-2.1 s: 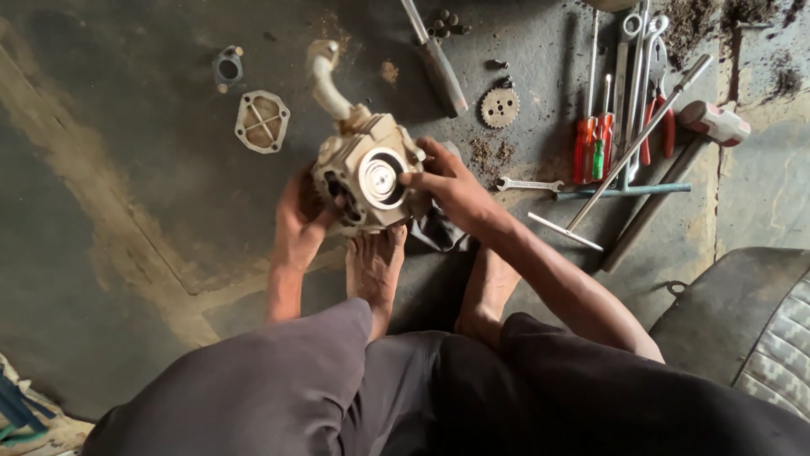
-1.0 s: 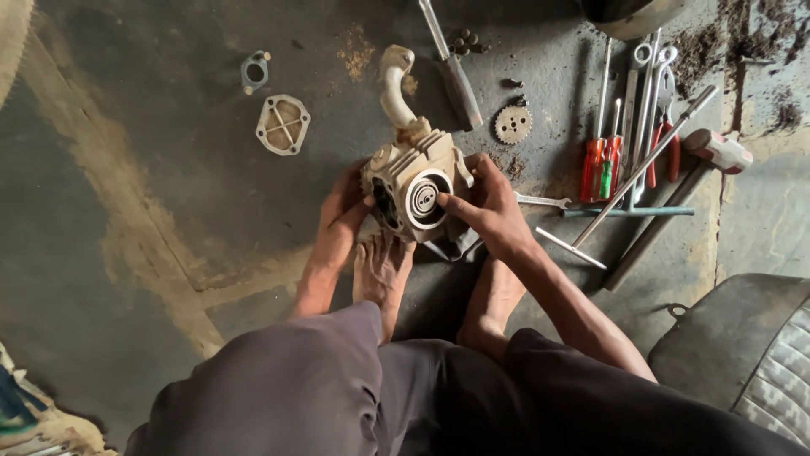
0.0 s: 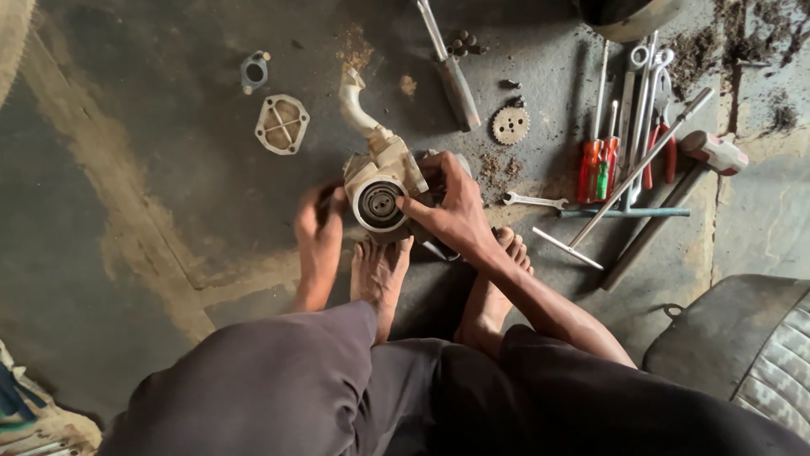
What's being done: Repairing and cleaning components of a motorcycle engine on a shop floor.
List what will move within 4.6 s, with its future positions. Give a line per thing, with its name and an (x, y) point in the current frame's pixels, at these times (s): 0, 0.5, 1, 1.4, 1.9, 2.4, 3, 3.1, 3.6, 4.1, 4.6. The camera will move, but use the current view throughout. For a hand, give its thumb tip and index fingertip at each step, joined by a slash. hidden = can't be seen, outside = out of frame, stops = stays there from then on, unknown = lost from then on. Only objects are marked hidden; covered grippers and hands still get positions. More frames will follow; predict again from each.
left hand: (339, 196)/(341, 187) (327, 211)/(345, 190) (329, 217)/(349, 196) (355, 229)/(359, 205) (344, 218)/(359, 206) (362, 225)/(343, 201) (369, 208)/(376, 191) (364, 206)/(372, 187) (352, 207)/(360, 192) (344, 211)/(356, 192) (347, 213)/(357, 194)
right hand: (403, 204)/(427, 173) (402, 205)/(426, 173) (399, 206)/(421, 165) (399, 205)/(421, 164) (400, 205)/(421, 161) (398, 204)/(419, 163) (417, 188)/(421, 165) (417, 189)/(420, 166) (413, 196)/(416, 168) stops

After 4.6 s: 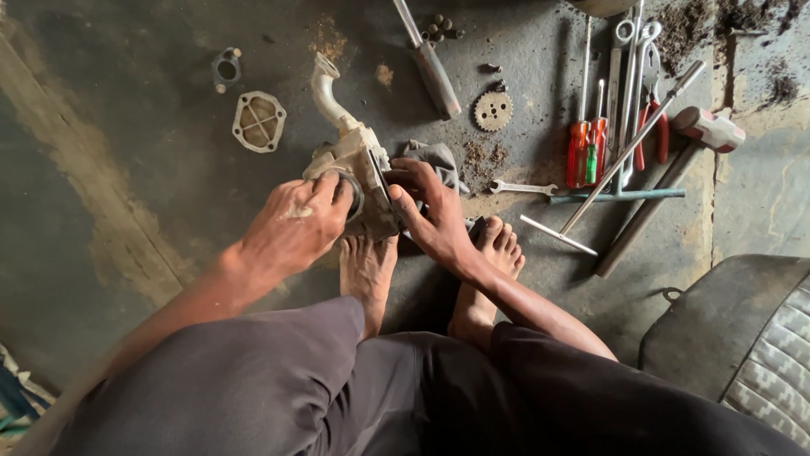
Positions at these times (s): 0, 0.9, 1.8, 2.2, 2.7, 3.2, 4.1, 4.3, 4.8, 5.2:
left hand: (328, 210)/(337, 190) (349, 237)/(316, 192) (333, 194)/(300, 172) (352, 187)/(310, 166) (354, 187)/(306, 169) (340, 204)/(314, 182) (340, 205)/(321, 182) (342, 205)/(328, 183) (347, 209)/(330, 183) (346, 212)/(330, 181)
right hand: (390, 191)/(394, 163) (389, 193)/(393, 167) (376, 201)/(389, 164) (376, 203)/(390, 166) (377, 207)/(391, 173) (370, 215)/(387, 177) stops

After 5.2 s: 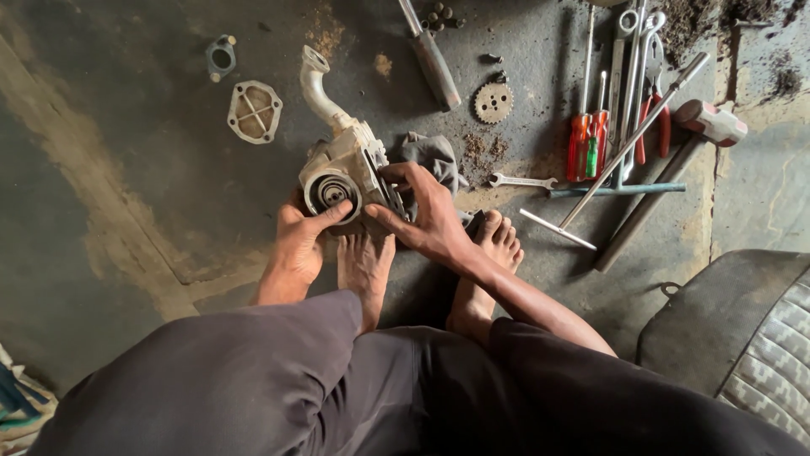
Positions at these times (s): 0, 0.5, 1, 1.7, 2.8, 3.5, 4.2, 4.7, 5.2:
left hand: (347, 207)/(330, 175) (351, 206)/(334, 175) (356, 203)/(328, 179) (351, 195)/(325, 175) (334, 183)/(328, 169) (332, 176)/(324, 174) (343, 187)/(340, 176) (341, 187)/(340, 169) (334, 182)/(341, 168)
right hand: (370, 212)/(385, 170) (373, 211)/(389, 170) (375, 214)/(389, 174) (375, 211)/(390, 171) (379, 197)/(393, 162) stops

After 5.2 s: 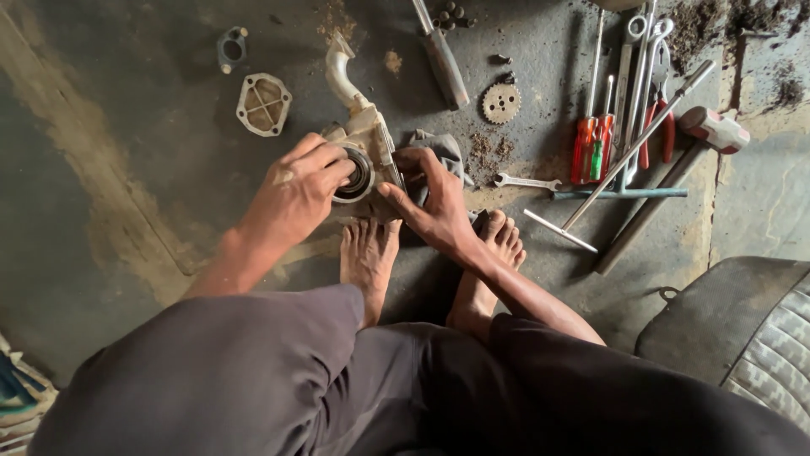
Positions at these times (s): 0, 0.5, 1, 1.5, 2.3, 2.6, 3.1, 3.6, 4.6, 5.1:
engine cylinder head with curved intake pipe: (358, 165) (358, 165) (356, 167) (358, 167) (410, 155) (420, 152) (423, 159) (410, 160) stops
left hand: (342, 177)/(350, 164) (340, 177)/(345, 170) (335, 181)/(345, 165) (314, 183)/(328, 176) (370, 153)/(357, 143) (373, 159)/(372, 134) (385, 169)/(375, 132) (373, 169)/(357, 125) (375, 167)/(347, 124) (374, 167)/(358, 130)
right hand: (381, 191)/(398, 155) (381, 188)/(399, 155) (382, 188)/(399, 156) (391, 185)/(404, 148) (456, 163)/(443, 152) (471, 166)/(457, 155) (469, 176)/(456, 171) (458, 181)/(457, 163) (610, 134)/(623, 127) (596, 153)/(609, 146)

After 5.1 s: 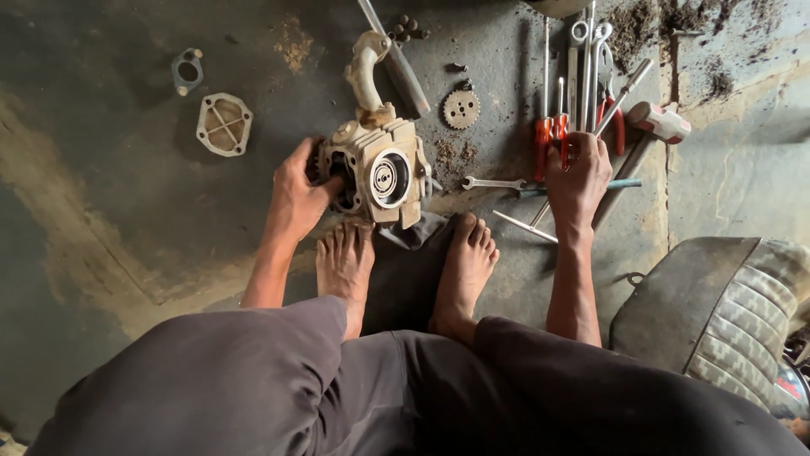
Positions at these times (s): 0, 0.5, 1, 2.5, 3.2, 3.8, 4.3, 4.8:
small green-handled screwdriver: (558, 152) (438, 171) (411, 169) (415, 175) (408, 180) (407, 179) (403, 178) (405, 168)
right hand: (558, 150)/(570, 143) (442, 177)/(434, 166) (421, 183)/(404, 168) (402, 181)/(406, 172) (402, 189)/(405, 169) (401, 184)/(403, 167) (401, 185)/(397, 172) (410, 182)/(392, 170)

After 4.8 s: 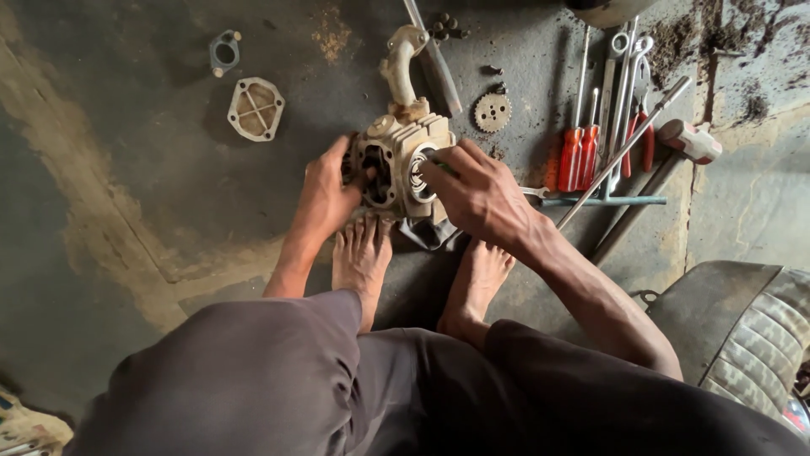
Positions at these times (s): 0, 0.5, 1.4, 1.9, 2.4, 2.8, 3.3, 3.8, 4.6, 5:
engine cylinder head with curved intake pipe: (401, 166) (401, 166) (371, 173) (377, 168) (376, 169) (368, 173) (365, 169) (358, 172) (365, 169) (364, 167)
small green-handled screwdriver: (442, 166) (571, 134) (619, 143) (617, 149) stops
dark grey cloth rag: (430, 231) (430, 231) (430, 231) (430, 231) (430, 231) (448, 194) (453, 200) (774, 283) (794, 267) (584, 241)
left hand: (369, 170)/(353, 142) (361, 171)/(354, 137) (346, 177)/(346, 141) (349, 173)/(344, 140) (343, 179)/(346, 146) (340, 152)/(344, 128) (328, 138)/(342, 131) (325, 145)/(336, 133) stops
right hand: (438, 180)/(421, 167) (559, 129)/(554, 119) (568, 161)/(582, 147) (430, 214)/(431, 193) (413, 206)/(428, 154) (431, 242)/(439, 218) (475, 210)/(475, 204) outside outside (617, 201)/(603, 193)

